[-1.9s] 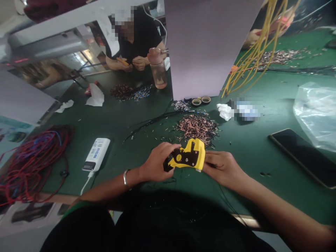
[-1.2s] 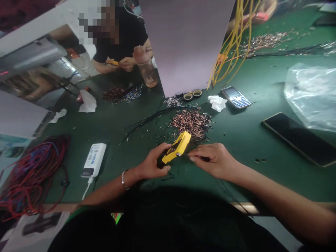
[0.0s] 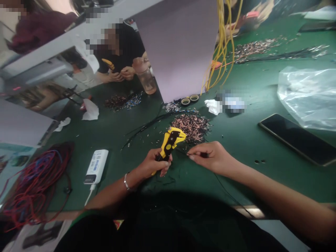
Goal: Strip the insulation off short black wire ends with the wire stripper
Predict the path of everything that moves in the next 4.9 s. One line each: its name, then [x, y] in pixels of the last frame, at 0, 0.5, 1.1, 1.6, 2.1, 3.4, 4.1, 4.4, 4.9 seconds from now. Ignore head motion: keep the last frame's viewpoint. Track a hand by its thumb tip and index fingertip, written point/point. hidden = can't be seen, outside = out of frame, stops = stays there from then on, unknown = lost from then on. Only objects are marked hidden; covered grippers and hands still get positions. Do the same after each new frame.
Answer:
yellow and black wire stripper: [167, 148] [166, 147] [159, 142] [155, 141] [155, 140] [160, 143] [159, 143] [162, 144] [164, 147]
short black wire: [215, 175] [214, 173] [212, 167] [213, 165] [211, 166] [211, 166] [211, 160] [209, 164] [207, 167]
left hand: [169, 165]/[169, 161] [164, 170]/[176, 155] [153, 165]/[171, 149] [151, 163]/[167, 148] [152, 162]/[168, 148] [153, 162]/[172, 156] [157, 166]/[168, 149] [159, 169]/[172, 153] [161, 173]/[174, 155]
right hand: [188, 156]/[185, 158] [190, 153]/[187, 157] [192, 150]/[190, 153] [192, 149]/[192, 153] [190, 155]/[189, 158] [189, 155]/[190, 157] [192, 148]/[193, 150] [191, 147]/[191, 151] [189, 149]/[190, 153]

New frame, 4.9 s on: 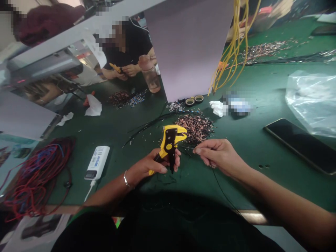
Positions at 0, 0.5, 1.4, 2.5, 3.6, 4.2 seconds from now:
yellow and black wire stripper: [169, 147] [169, 149] [169, 151] [170, 151] [157, 138] [161, 143]
short black wire: [213, 169] [212, 170] [212, 170] [213, 171] [216, 168] [192, 172]
left hand: [165, 173]/[179, 155] [167, 174]/[179, 156] [170, 173]/[178, 160] [172, 170]/[173, 163] [156, 163]/[169, 146] [155, 167]/[173, 157]
right hand: [194, 150]/[195, 155] [194, 151]/[195, 156] [194, 153]/[194, 157] [193, 155]/[194, 159] [195, 153]/[195, 155] [189, 149]/[186, 149]

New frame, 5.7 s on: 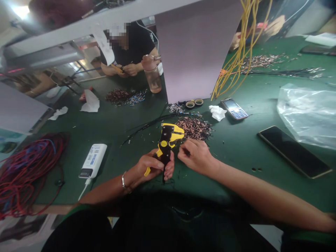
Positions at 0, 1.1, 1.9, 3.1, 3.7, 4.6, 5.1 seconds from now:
short black wire: [181, 149] [189, 168] [190, 165] [198, 172] [198, 174] [199, 175] [200, 176]
left hand: [161, 168]/[172, 161] [157, 168]/[169, 153] [161, 170]/[171, 157] [159, 168]/[167, 151] [160, 171]/[169, 154] [163, 170]/[169, 160] [166, 168]/[167, 161]
right hand: [184, 148]/[183, 155] [176, 151]/[171, 154] [179, 145]/[177, 146] [172, 149]/[179, 157] [171, 152]/[175, 160] [173, 154]/[173, 159] [173, 154]/[174, 159]

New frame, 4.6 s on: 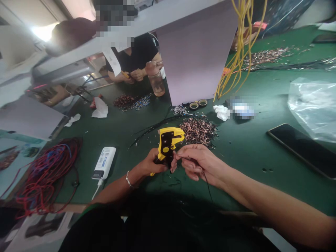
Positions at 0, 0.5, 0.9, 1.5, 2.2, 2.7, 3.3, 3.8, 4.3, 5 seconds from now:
yellow and black wire stripper: [166, 149] [167, 150] [168, 147] [168, 139] [169, 144] [171, 148] [171, 150] [170, 151] [171, 151] [171, 148]
short black wire: [204, 175] [206, 176] [207, 175] [203, 174] [220, 166] [216, 168] [215, 168] [215, 168] [216, 168] [219, 170]
left hand: [169, 171]/[175, 161] [172, 168]/[173, 162] [173, 164]/[172, 158] [160, 163]/[175, 150] [159, 171]/[180, 153] [161, 176]/[182, 158] [163, 178]/[181, 163] [165, 177]/[178, 167] [172, 174]/[178, 167] [169, 175]/[177, 164]
right hand: [178, 155]/[178, 160] [178, 155]/[179, 159] [179, 153]/[181, 157] [185, 150]/[184, 151] [201, 142]/[198, 144] [195, 143]/[193, 145] [195, 145]/[193, 147] [195, 146]/[192, 148] [196, 144]/[193, 146] [198, 143]/[195, 146]

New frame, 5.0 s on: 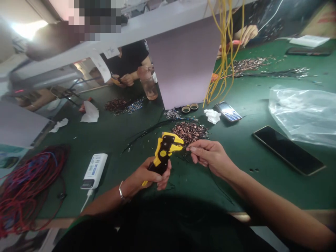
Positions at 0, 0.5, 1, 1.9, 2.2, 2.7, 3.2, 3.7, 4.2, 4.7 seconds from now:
yellow and black wire stripper: [163, 154] [154, 143] [158, 145] [159, 146] [162, 150] [165, 152] [170, 156] [177, 160] [175, 160] [174, 158]
short black wire: [209, 174] [205, 176] [203, 180] [207, 169] [206, 167] [201, 165] [196, 172] stops
left hand: [161, 181]/[169, 170] [154, 168]/[166, 151] [157, 170]/[170, 154] [156, 172]/[170, 151] [159, 177]/[173, 155] [160, 180]/[175, 158] [168, 185]/[180, 162] [168, 178]/[175, 154] [168, 177]/[172, 155] [169, 174]/[174, 163]
right hand: [189, 148]/[187, 150] [183, 158]/[182, 161] [178, 164]/[180, 169] [190, 148]/[189, 147] [191, 146]/[194, 149] [191, 150]/[190, 155] [186, 158]/[184, 163] [185, 165]/[184, 169] [180, 164]/[182, 168] [179, 163]/[184, 172]

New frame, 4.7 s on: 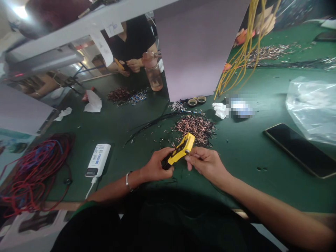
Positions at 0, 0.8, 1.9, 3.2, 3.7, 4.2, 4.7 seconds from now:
yellow and black wire stripper: [178, 152] [179, 151] [173, 143] [173, 147] [172, 147] [172, 147] [164, 137]
short black wire: [204, 167] [205, 167] [218, 166] [219, 167] [218, 167] [219, 168] [218, 166]
left hand: [172, 168]/[178, 157] [173, 165]/[176, 161] [161, 160]/[180, 159] [171, 166]/[178, 164] [170, 168]/[176, 164] [170, 167]/[173, 164] [159, 157]/[172, 151]
right hand: [184, 157]/[189, 167] [186, 158]/[188, 163] [199, 141]/[199, 142] [197, 143]/[197, 145] stops

